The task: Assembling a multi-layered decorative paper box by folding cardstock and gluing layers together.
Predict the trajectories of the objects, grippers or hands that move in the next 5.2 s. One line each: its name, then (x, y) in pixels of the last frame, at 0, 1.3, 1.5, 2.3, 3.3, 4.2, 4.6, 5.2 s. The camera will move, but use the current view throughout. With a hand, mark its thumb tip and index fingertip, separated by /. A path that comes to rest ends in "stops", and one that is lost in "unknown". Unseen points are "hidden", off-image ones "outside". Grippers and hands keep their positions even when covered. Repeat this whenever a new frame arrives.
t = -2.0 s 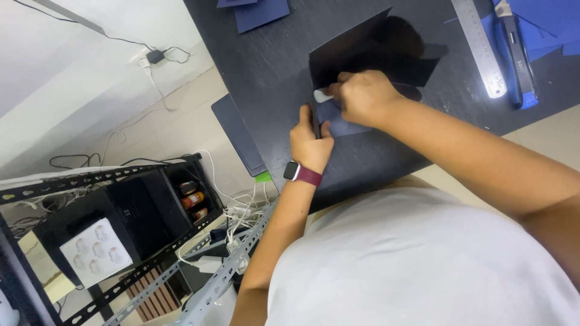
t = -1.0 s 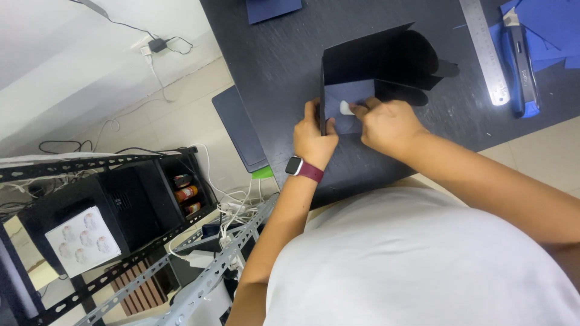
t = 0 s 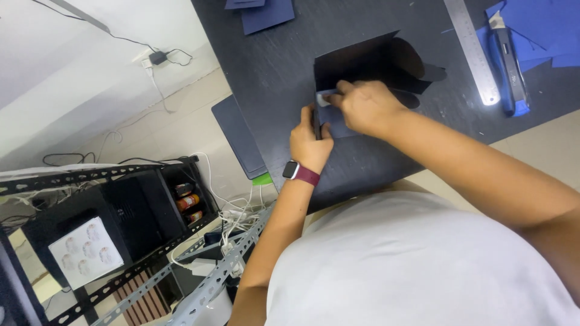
black cardstock box template with heart-shaped corners: (358, 72) (339, 72) (343, 75) (335, 78) (318, 65) (314, 71) (312, 64) (314, 81)
white bone folder: (326, 99) (477, 71) (495, 72) stops
left hand: (327, 126)/(315, 107) (297, 111)/(298, 115) (305, 109)/(304, 107) (302, 113)/(257, 81) (272, 115)/(264, 71) (378, 88)/(371, 23) (370, 83)/(372, 25) (372, 72)/(368, 50)
right hand: (343, 105)/(333, 102) (494, 55)/(496, 42) (412, 97)/(433, 45) (405, 73)/(409, 63) (444, 37)/(430, 45) (393, 80)/(384, 68) (379, 71)/(362, 68) (367, 73)/(389, 55)

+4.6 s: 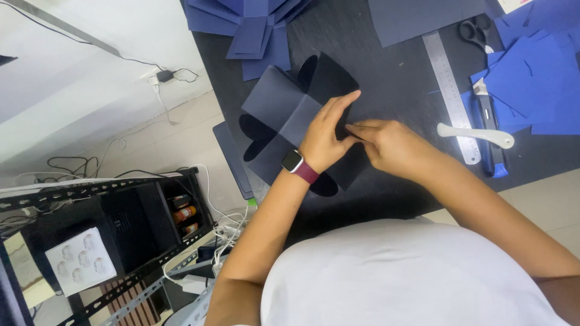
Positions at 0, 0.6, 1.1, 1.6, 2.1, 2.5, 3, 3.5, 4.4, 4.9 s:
black cardstock box template with heart-shaped corners: (304, 120) (306, 132) (305, 134) (315, 121) (326, 133) (325, 129) (322, 125) (332, 120) (326, 122) (330, 116)
white bone folder: (476, 134) (476, 134) (476, 134) (476, 134) (476, 134) (464, 133) (351, 126) (351, 132) (350, 141) (363, 135)
left hand: (358, 140)/(360, 93) (360, 131)/(357, 112) (360, 132)/(364, 128) (334, 115)/(333, 110) (335, 135)/(332, 134) (354, 130)/(347, 123) (355, 130)/(339, 110) (344, 133)/(335, 117) (345, 138)/(342, 113) (339, 145)/(346, 124)
right hand: (363, 138)/(348, 132) (354, 133)/(376, 118) (366, 137)/(366, 122) (368, 114)/(369, 121) (381, 129)/(372, 132) (485, 139)/(466, 129) (368, 140)/(365, 135) (351, 126)/(353, 127) (359, 157)/(355, 151) (374, 142)/(373, 140)

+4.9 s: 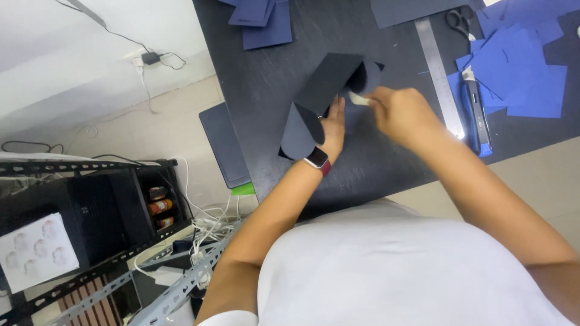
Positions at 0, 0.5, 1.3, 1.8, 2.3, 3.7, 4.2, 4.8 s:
black cardstock box template with heart-shaped corners: (326, 93) (331, 94) (330, 91) (346, 88) (336, 96) (308, 94) (303, 92) (311, 87)
white bone folder: (362, 100) (360, 104) (356, 110) (369, 93) (347, 86) (443, 83) (443, 97) (443, 97)
left hand: (334, 121)/(342, 100) (340, 130)/(343, 113) (359, 112)/(323, 40) (365, 79)/(342, 33) (363, 97)/(351, 46) (253, 90)/(244, 83) (243, 102)/(243, 93) (280, 96)/(256, 64)
right hand: (375, 103)/(373, 103) (351, 103)/(353, 105) (363, 127)/(362, 121) (368, 101)/(362, 89) (361, 107)/(362, 109) (444, 84)/(445, 67) (367, 88)/(365, 83) (366, 73)/(365, 11)

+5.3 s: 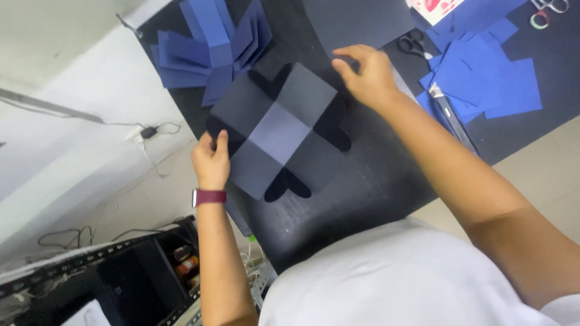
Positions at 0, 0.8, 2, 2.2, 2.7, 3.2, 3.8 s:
black cardstock box template with heart-shaped corners: (280, 132) (329, 81) (299, 131) stops
dark square cardstock sheet with slits: (358, 20) outside (296, 176) (298, 176) (290, 173) (295, 170) (278, 169)
left hand: (222, 133)/(225, 131) (256, 95)/(256, 105) (327, 211)/(320, 190) (330, 210)/(320, 193) (319, 194)/(312, 198) (306, 181)/(306, 179) (263, 172)/(261, 146)
right hand: (335, 61)/(334, 53) (529, 27)/(548, 14) (351, 192)/(336, 165) (354, 192)/(339, 177) (335, 173)/(346, 174) (331, 163)/(326, 151) (314, 160)/(300, 130)

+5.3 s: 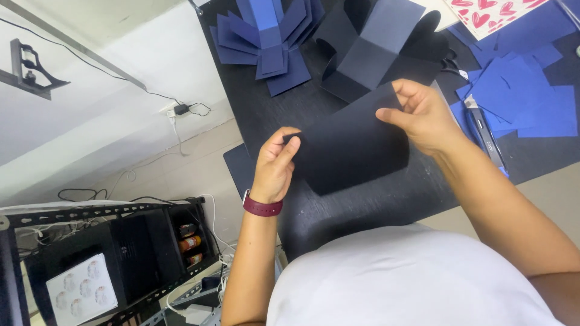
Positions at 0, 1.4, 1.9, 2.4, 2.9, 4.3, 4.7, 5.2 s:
dark square cardstock sheet with slits: (352, 145) (323, 152) (276, 101) (295, 88) (306, 90) (321, 95) (320, 95) (312, 102)
black-handled scissors: (456, 69) hidden (390, 168) (401, 163) (381, 164) (355, 160) (356, 161) (426, 111)
left hand: (292, 138)/(297, 135) (296, 187)/(285, 185) (287, 161)/(273, 153) (294, 146)/(281, 124) (305, 145)/(287, 120) (314, 151)/(302, 129) (314, 151)/(305, 129) (296, 155)/(293, 138)
right hand: (374, 110)/(374, 95) (493, 56)/(497, 55) (388, 190)/(388, 169) (410, 183)/(409, 163) (389, 184)/(377, 172) (357, 179)/(350, 161) (358, 181)/(352, 161) (387, 127)/(405, 118)

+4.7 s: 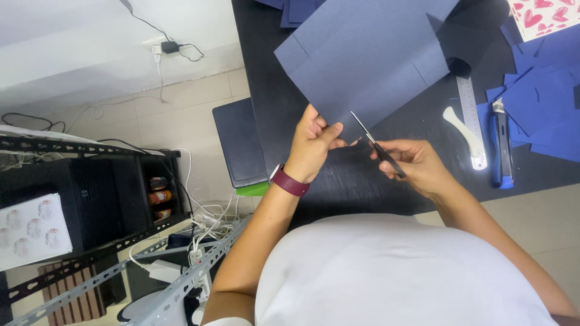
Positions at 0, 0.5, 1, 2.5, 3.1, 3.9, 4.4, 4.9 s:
dark square cardstock sheet with slits: (362, 62) (351, 68) (317, 59) (305, 64) (306, 64) (333, 114) (359, 56) (347, 62)
black-handled scissors: (375, 144) (467, 105) (431, 74) (370, 130) (369, 127) (428, 89) (424, 86) (414, 94)
left hand: (339, 125)/(334, 97) (319, 125)/(320, 105) (332, 109)/(350, 102) (332, 116)/(349, 116) (333, 117)/(346, 113) (292, 123)/(293, 114) (339, 125)/(336, 117) (332, 114)/(332, 109)
right hand: (378, 166)/(375, 143) (424, 114)/(443, 108) (379, 91)/(409, 84) (357, 159)/(354, 128) (355, 157)/(354, 126) (393, 126)/(404, 105) (374, 95)/(398, 80) (376, 111)/(394, 97)

